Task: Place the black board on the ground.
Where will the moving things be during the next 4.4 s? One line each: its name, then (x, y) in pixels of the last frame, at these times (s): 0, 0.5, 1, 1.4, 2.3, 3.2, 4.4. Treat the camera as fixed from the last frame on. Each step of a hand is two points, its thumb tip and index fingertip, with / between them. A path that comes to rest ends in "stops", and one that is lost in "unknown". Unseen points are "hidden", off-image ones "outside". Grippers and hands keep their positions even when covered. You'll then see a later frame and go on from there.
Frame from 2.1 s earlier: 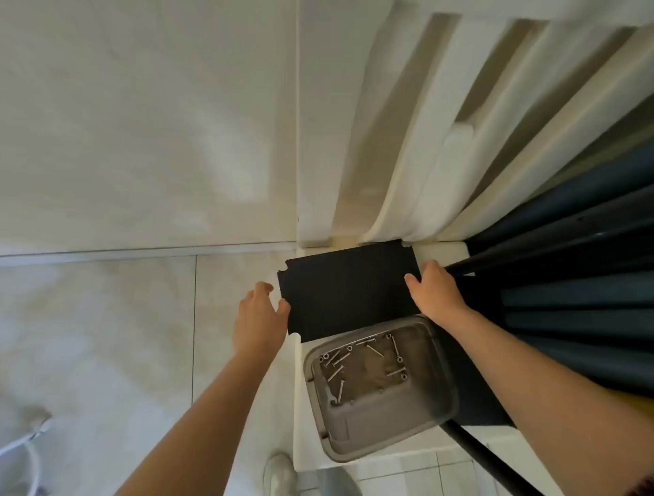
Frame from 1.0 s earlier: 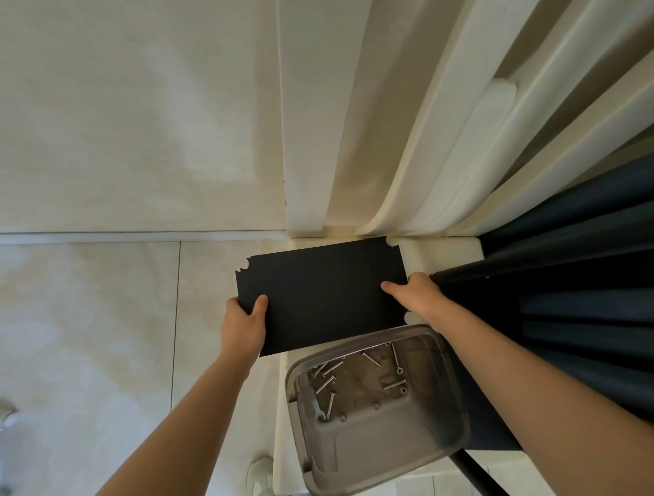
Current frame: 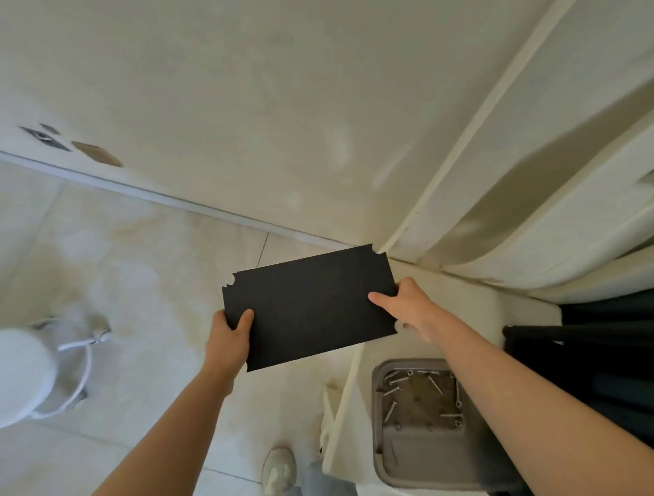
stack of black notched boards: (310, 307) (176, 360) outside outside hidden hidden outside
left hand: (244, 310)/(236, 312) (52, 408)/(58, 402) outside unknown
right hand: (371, 292)/(390, 290) (260, 310)/(292, 302) outside outside outside outside outside

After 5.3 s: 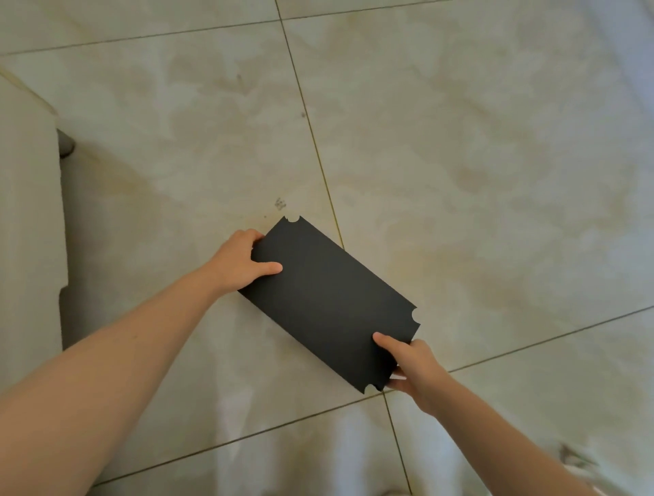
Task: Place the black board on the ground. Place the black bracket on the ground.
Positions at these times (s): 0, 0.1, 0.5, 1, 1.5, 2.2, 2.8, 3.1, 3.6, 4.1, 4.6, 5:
stack of black notched boards: (330, 304) (328, 302) (332, 300) (329, 299) (332, 296) (317, 292) (331, 292) (331, 292) (331, 292) (331, 292) hidden hidden
left hand: (279, 264)/(268, 242) (278, 261)/(268, 241) (280, 261)/(270, 236) (276, 279)/(231, 255) (287, 285)/(253, 269) (270, 272)/(237, 250) (333, 239)/(293, 213) unknown
right hand: (373, 338)/(384, 337) (369, 340)/(380, 339) (373, 342)/(380, 338) (391, 300)/(418, 282) (375, 295)/(386, 278) (358, 294)/(371, 281) (566, 305)/(546, 267) unknown

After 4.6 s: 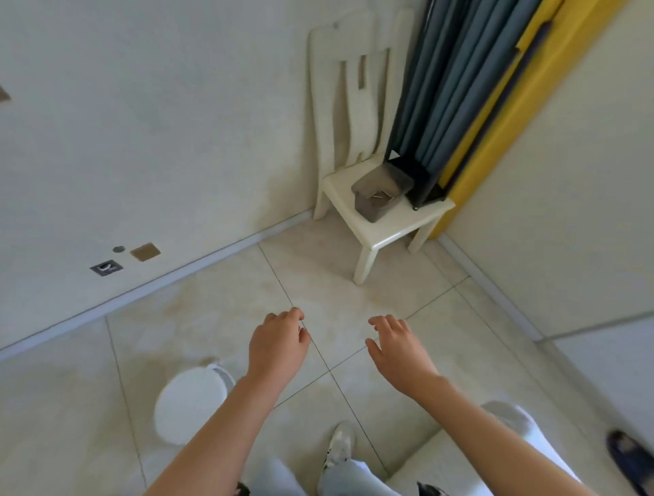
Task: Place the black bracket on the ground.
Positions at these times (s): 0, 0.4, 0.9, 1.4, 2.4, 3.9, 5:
black four-legged bracket: (419, 179) (419, 179) (419, 179) (419, 179) (421, 175) (447, 144) (391, 237)
left hand: (299, 323)/(300, 310) (366, 253)/(366, 246) (388, 166)/(388, 163) (437, 138)/(434, 134) (483, 108)/(478, 102) outside (449, 69)/(443, 92)
right hand: (369, 337)/(371, 318) (429, 270)/(431, 259) (444, 175)/(446, 170) (489, 138)/(485, 137) (507, 91)/(511, 94) outside (451, 45)/(458, 38)

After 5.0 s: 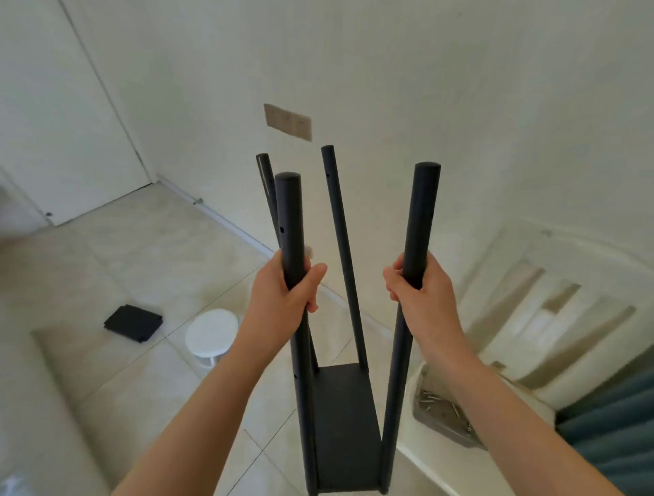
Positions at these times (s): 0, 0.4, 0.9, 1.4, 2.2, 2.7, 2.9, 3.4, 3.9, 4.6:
black four-legged bracket: (345, 409) (221, 390) (163, 367) (147, 318) (87, 286) (102, 268) (112, 263) (137, 261) (154, 276) (159, 278)
left hand: (321, 265)/(309, 276) (158, 262)/(149, 274) (71, 256)/(68, 266) (40, 228)/(39, 235) outside (23, 204)/(19, 206) (46, 202)/(43, 204) (80, 216)/(78, 215) (113, 237)/(112, 238) (125, 243)/(124, 244)
right hand: (386, 266)/(393, 266) (220, 255)/(225, 254) (135, 238)/(138, 235) (108, 208)/(109, 205) (44, 198)/(45, 195) (66, 188)/(67, 183) (85, 190)/(86, 186) (116, 205)/(114, 200) (141, 226)/(137, 221) (149, 230)/(145, 226)

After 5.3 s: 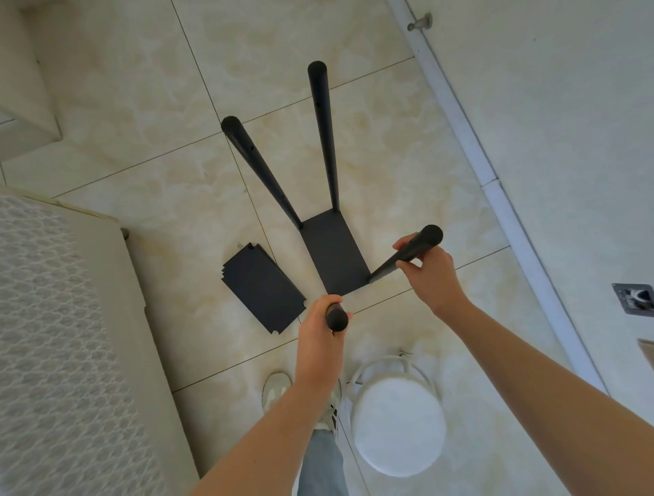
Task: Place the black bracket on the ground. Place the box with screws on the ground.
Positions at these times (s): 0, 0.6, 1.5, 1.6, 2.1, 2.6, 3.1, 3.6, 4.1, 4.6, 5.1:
left hand: (345, 315)/(346, 302) (352, 317)/(346, 300) (307, 417)/(315, 375) (296, 476)/(306, 421) outside unknown
right hand: (403, 264)/(397, 250) (410, 273)/(409, 259) (441, 434)/(440, 392) outside/(452, 460) outside unknown

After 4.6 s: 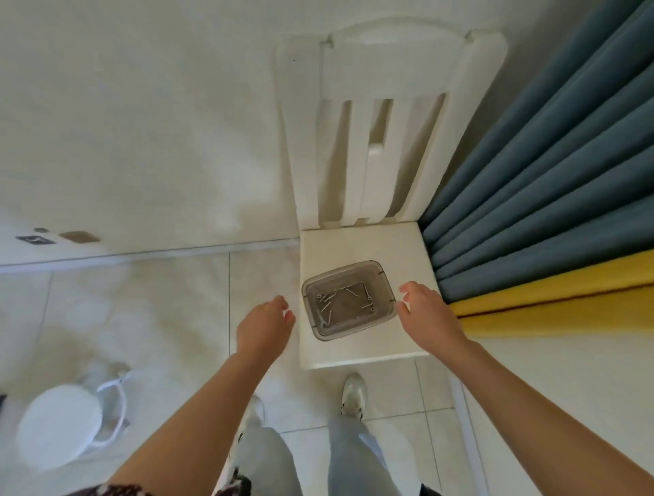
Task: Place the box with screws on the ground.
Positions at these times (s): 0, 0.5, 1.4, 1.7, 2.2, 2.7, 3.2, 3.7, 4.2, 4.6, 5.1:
translucent plastic box with screws: (348, 300) (348, 300) (348, 301) (328, 291) (222, 282) (33, 330) outside outside outside outside outside
left hand: (286, 305)/(284, 303) (297, 310)/(293, 311) (313, 312)/(303, 310) (286, 305)/(279, 302) (161, 318)/(153, 314) outside outside outside outside outside outside
right hand: (400, 297)/(401, 288) (400, 283)/(401, 280) (386, 284)/(387, 284) (366, 270)/(366, 267) (265, 239)/(261, 228) (88, 264)/(94, 251) outside outside outside outside outside

